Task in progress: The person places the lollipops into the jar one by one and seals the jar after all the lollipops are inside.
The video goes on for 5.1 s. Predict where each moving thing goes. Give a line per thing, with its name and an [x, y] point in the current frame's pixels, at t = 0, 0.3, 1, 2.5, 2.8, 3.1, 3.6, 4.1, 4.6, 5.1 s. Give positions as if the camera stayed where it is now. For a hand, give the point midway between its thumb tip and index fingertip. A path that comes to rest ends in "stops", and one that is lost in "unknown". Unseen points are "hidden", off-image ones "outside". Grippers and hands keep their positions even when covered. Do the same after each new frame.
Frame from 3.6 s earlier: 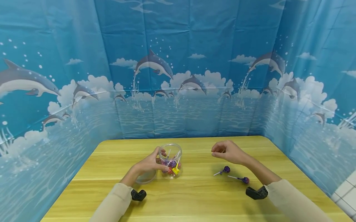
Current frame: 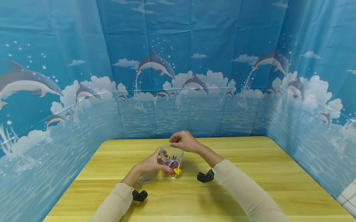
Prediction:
purple lollipop with white stick: [227, 171] [227, 171] [227, 171] [219, 172] [226, 170] [223, 166] [217, 158] [208, 152] [190, 145] [171, 155]
right hand: [175, 144] [179, 144] [202, 148] [220, 172] [220, 165] [221, 158] [220, 151] [211, 145] [195, 137] [174, 146]

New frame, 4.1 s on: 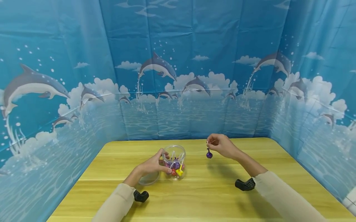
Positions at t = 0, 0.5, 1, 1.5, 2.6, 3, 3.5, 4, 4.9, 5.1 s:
purple lollipop with white stick: [209, 153] [192, 146] [172, 156] hidden hidden hidden hidden hidden hidden hidden
clear plastic jar lid: [149, 179] [149, 179] [149, 179] [149, 179] [149, 179] [149, 179] [148, 174] [152, 162] [159, 149] [166, 149]
left hand: [175, 163] [175, 162] [176, 162] [175, 158] [175, 163] [157, 165] [152, 174] [156, 162] [168, 146] [173, 145]
right hand: [213, 146] [197, 138] [176, 147] [173, 156] [180, 155] stops

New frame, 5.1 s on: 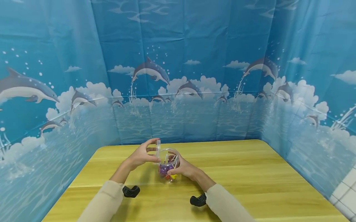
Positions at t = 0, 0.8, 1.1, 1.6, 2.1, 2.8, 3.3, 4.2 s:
clear plastic jar lid: [158, 151] [169, 154] [168, 154] stops
left hand: [166, 147] [181, 155] [180, 154] [181, 155] [175, 151] [170, 153] stops

